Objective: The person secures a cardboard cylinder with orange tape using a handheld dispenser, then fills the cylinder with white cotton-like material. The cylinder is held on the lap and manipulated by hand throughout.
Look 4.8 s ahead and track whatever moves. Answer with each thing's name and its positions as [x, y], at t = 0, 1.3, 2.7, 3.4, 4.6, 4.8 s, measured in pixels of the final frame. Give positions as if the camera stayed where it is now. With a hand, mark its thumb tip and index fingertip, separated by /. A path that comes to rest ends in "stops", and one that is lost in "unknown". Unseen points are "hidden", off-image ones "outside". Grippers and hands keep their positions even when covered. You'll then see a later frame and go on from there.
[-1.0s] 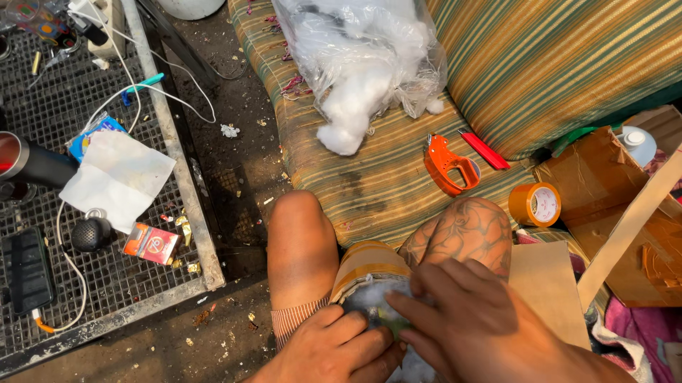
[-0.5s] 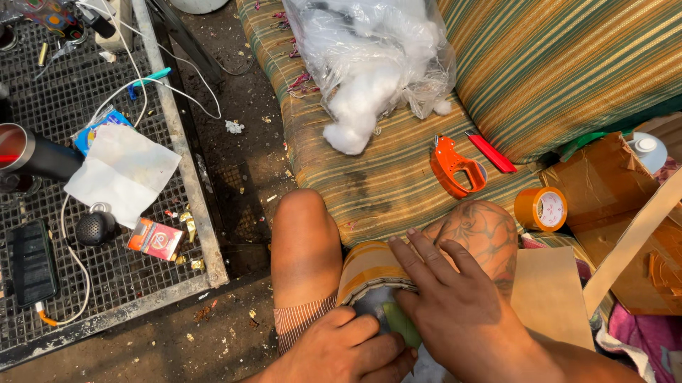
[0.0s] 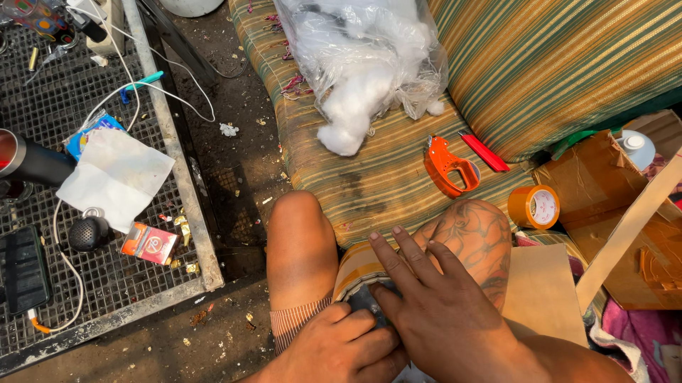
taped cardboard cylinder: [368, 289] [395, 305] [372, 327] [338, 351] stops
wad of white cotton stuffing: [410, 376] [381, 335] [357, 330] [397, 337] [330, 310] [344, 310]
left hand: [381, 374]/[394, 361] [350, 347]/[369, 307] [376, 315]/[377, 293] [350, 333]/[344, 329] [304, 313]/[303, 303] [332, 324]/[327, 305]
right hand: [397, 317]/[381, 284] [384, 343]/[370, 319] [401, 346]/[403, 325] [462, 326]/[450, 323] [400, 302]/[387, 288] [373, 330]/[366, 306]

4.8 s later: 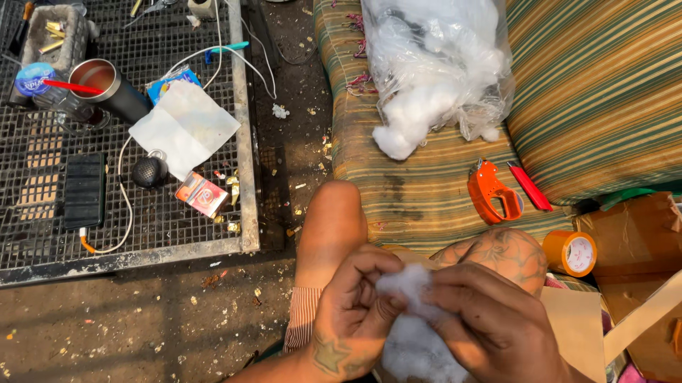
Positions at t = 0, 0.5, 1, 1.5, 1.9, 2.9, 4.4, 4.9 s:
taped cardboard cylinder: [421, 324] [412, 306] [402, 301] [412, 302] [420, 305] [425, 305] [431, 287] [422, 255]
wad of white cotton stuffing: [407, 289] [316, 264] [354, 283] [383, 304] [328, 325] [431, 305] [433, 302] hidden
left hand: [401, 298]/[397, 280] [299, 243]/[307, 231] [346, 267]/[343, 250] [344, 292]/[342, 292] [305, 312]/[317, 311] [382, 299]/[386, 291] [400, 324]/[410, 306] [407, 200]/[392, 166]
right hand: [435, 315]/[435, 290] [438, 344]/[414, 318] [416, 340]/[393, 306] [446, 321]/[437, 311] [414, 340]/[404, 321] [517, 314]/[514, 303] [472, 211]/[477, 184] [411, 157]/[411, 142]

